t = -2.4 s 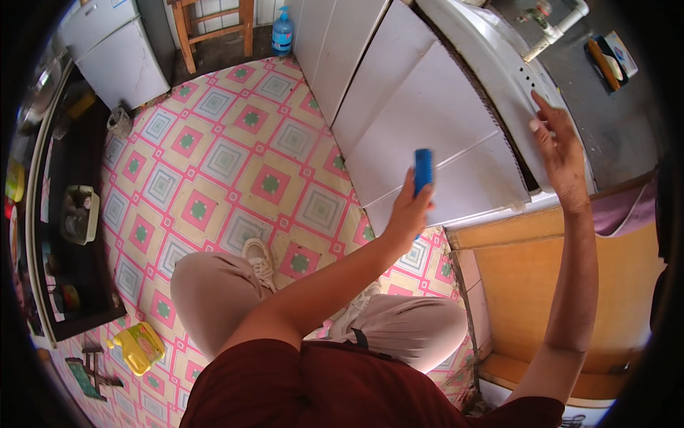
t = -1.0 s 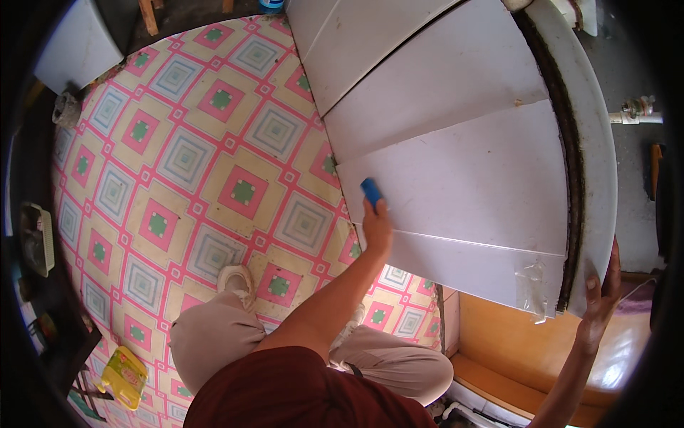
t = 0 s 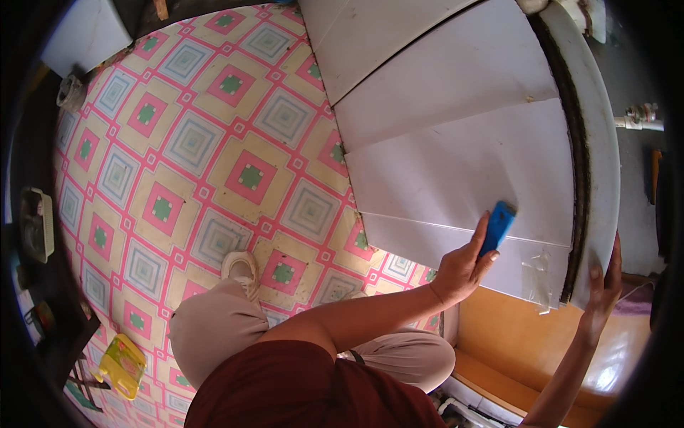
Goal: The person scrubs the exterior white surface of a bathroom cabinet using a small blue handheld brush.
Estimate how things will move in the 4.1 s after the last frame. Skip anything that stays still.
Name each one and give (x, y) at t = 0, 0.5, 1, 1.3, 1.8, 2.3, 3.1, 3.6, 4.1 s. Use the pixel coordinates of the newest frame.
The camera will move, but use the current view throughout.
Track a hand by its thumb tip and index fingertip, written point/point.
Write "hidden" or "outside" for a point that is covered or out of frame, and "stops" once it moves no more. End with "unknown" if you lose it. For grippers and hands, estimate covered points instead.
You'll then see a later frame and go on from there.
blue scrub brush: (496, 230) (365, 196) (348, 174) (399, 136) (460, 73) (503, 59) (402, 78) (373, 103) (399, 103)
left hand: (495, 255)/(481, 212) (370, 203)/(361, 200) (356, 178)/(355, 181) (410, 149)/(392, 137) (469, 91)/(442, 67) (504, 82)/(481, 50) (406, 91)/(390, 76) (381, 110)/(383, 115) (406, 115)/(391, 103)
right hand: (595, 266)/(614, 232) (598, 280)/(617, 254) (593, 297)/(612, 270) (591, 279)/(607, 246) (589, 275)/(603, 240) (589, 277)/(605, 245) (591, 284)/(606, 252) (589, 282)/(602, 249) (589, 275)/(602, 240)

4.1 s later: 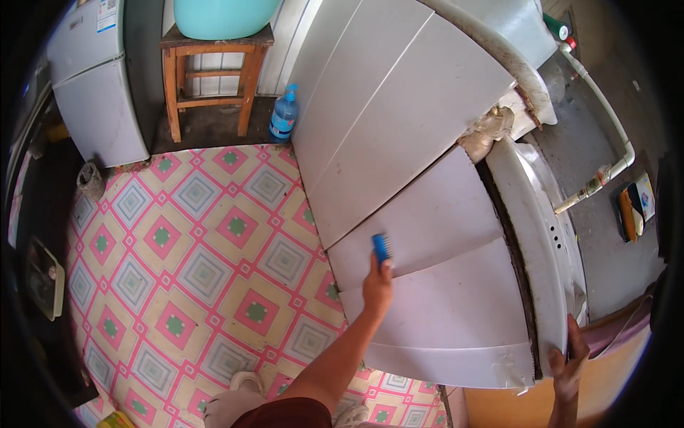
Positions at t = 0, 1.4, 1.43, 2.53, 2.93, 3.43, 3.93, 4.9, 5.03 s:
blue scrub brush: (382, 250) (486, 258) (490, 259) (361, 252) (334, 276) (344, 273) (466, 222) (462, 213) (421, 212)
left hand: (388, 262)/(376, 251) (486, 282)/(468, 251) (483, 283)/(465, 252) (367, 258)/(356, 253) (337, 278)/(336, 285) (348, 277)/(351, 280) (465, 243)/(446, 219) (466, 237)/(442, 208) (436, 230)/(415, 209)
right hand: (555, 353)/(569, 317) (556, 350)/(571, 314) (557, 349)/(571, 313) (569, 355)/(588, 324) (564, 353)/(586, 328) (570, 361)/(590, 332) (554, 352)/(571, 318) stops

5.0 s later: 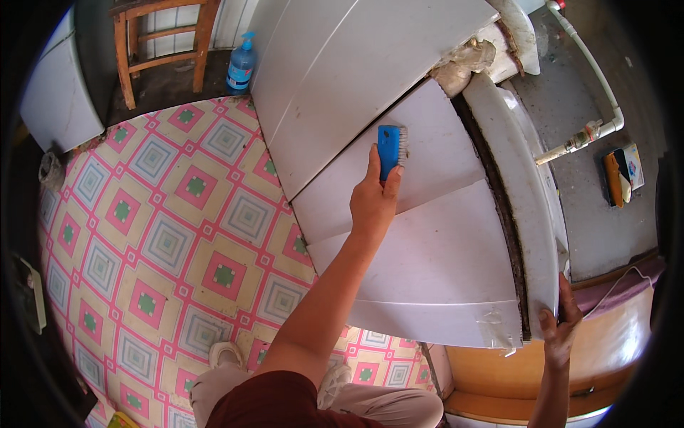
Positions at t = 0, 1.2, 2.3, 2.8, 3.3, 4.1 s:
blue scrub brush: (390, 153) (444, 128) (319, 206) (300, 232) (343, 213) (367, 200)
left hand: (408, 172)/(382, 151) (449, 155)/(424, 127) (325, 211)/(313, 209) (304, 235)/(312, 243) (348, 219)/(352, 226) (377, 206)/(363, 196)
right hand: (545, 312)/(559, 276) (545, 311)/(561, 275) (557, 324)/(575, 292) (558, 328)/(577, 296) (549, 310)/(563, 273) (544, 306)/(557, 269)

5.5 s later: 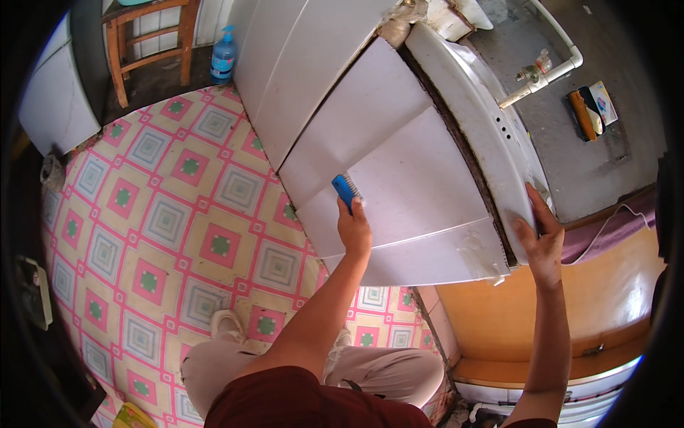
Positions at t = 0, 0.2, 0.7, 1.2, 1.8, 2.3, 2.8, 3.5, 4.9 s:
blue scrub brush: (346, 192) (413, 187) (387, 202) (396, 207) (400, 195) (385, 204) (367, 196) (299, 228) (393, 218)
left hand: (359, 197)/(347, 192) (425, 203)/(403, 185) (402, 214)/(379, 196) (405, 223)/(384, 203) (406, 210)/(385, 191) (393, 215)/(374, 207) (373, 209)/(353, 194) (305, 233)/(300, 234) (399, 234)/(378, 214)
right hand: (519, 222)/(526, 188) (519, 223)/(527, 190) (518, 223)/(526, 189) (519, 222)/(526, 188) (525, 220)/(533, 189) (526, 219)/(534, 189) (530, 223)/(541, 193) (558, 252)/(573, 227) (525, 220)/(534, 190)

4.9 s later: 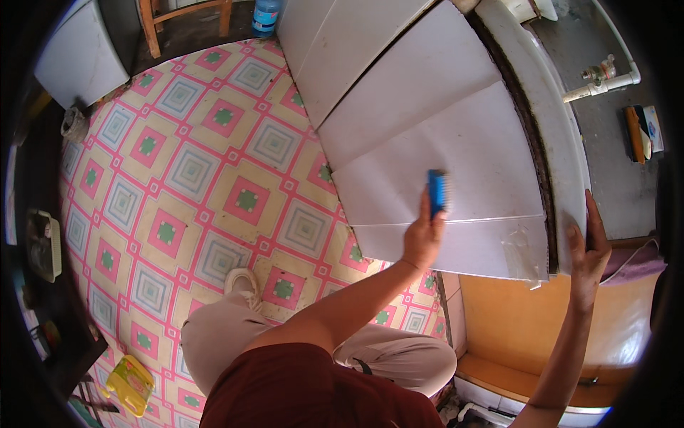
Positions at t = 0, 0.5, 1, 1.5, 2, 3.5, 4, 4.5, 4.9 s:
blue scrub brush: (437, 194) (456, 191) (411, 209) (478, 213) (373, 214) (408, 177) (291, 263) (368, 356) (417, 283)
left hand: (441, 213)/(421, 187) (455, 209)/(434, 183) (420, 220)/(401, 210) (478, 236)/(462, 199) (381, 226)/(365, 214) (410, 165)/(410, 189) (291, 246)/(312, 273) (396, 354)/(362, 350) (131, 282)/(138, 277)
right hand: (574, 226)/(586, 195) (574, 224)/(587, 193) (574, 225)/(587, 193) (575, 224)/(589, 194) (584, 239)/(600, 213) (571, 217)/(581, 186) (571, 218)/(592, 192) (463, 330)/(413, 301) (471, 263)/(447, 249)

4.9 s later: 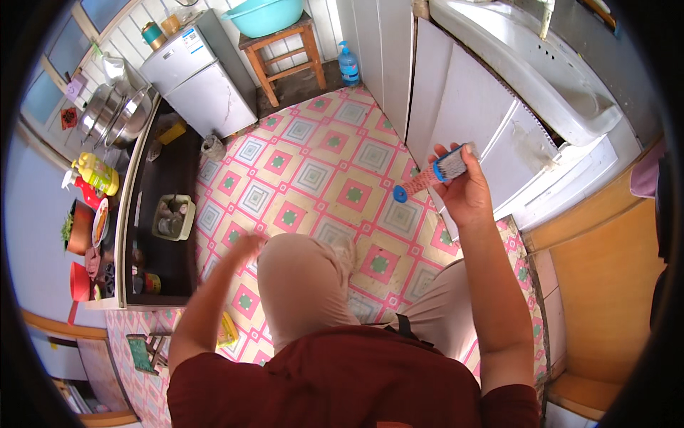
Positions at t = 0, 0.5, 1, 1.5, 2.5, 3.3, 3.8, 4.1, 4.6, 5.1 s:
blue scrub brush: (436, 172) (393, 155) (369, 143) (372, 142) (383, 4) outside outside outside (432, 22) (426, 18)
left hand: (260, 204)/(264, 210) (303, 294)/(301, 300) (277, 267)/(274, 275) (299, 231)/(296, 238) (383, 20)/(379, 9) (413, 16)/(402, 0) outside outside (433, 42)/(425, 21) (427, 43)/(413, 23)
right hand: (465, 146)/(453, 147) (395, 135)/(395, 140) (371, 128)/(373, 134) (374, 122)/(377, 130) (465, 11)/(480, 11) (453, 15)/(469, 11) stops

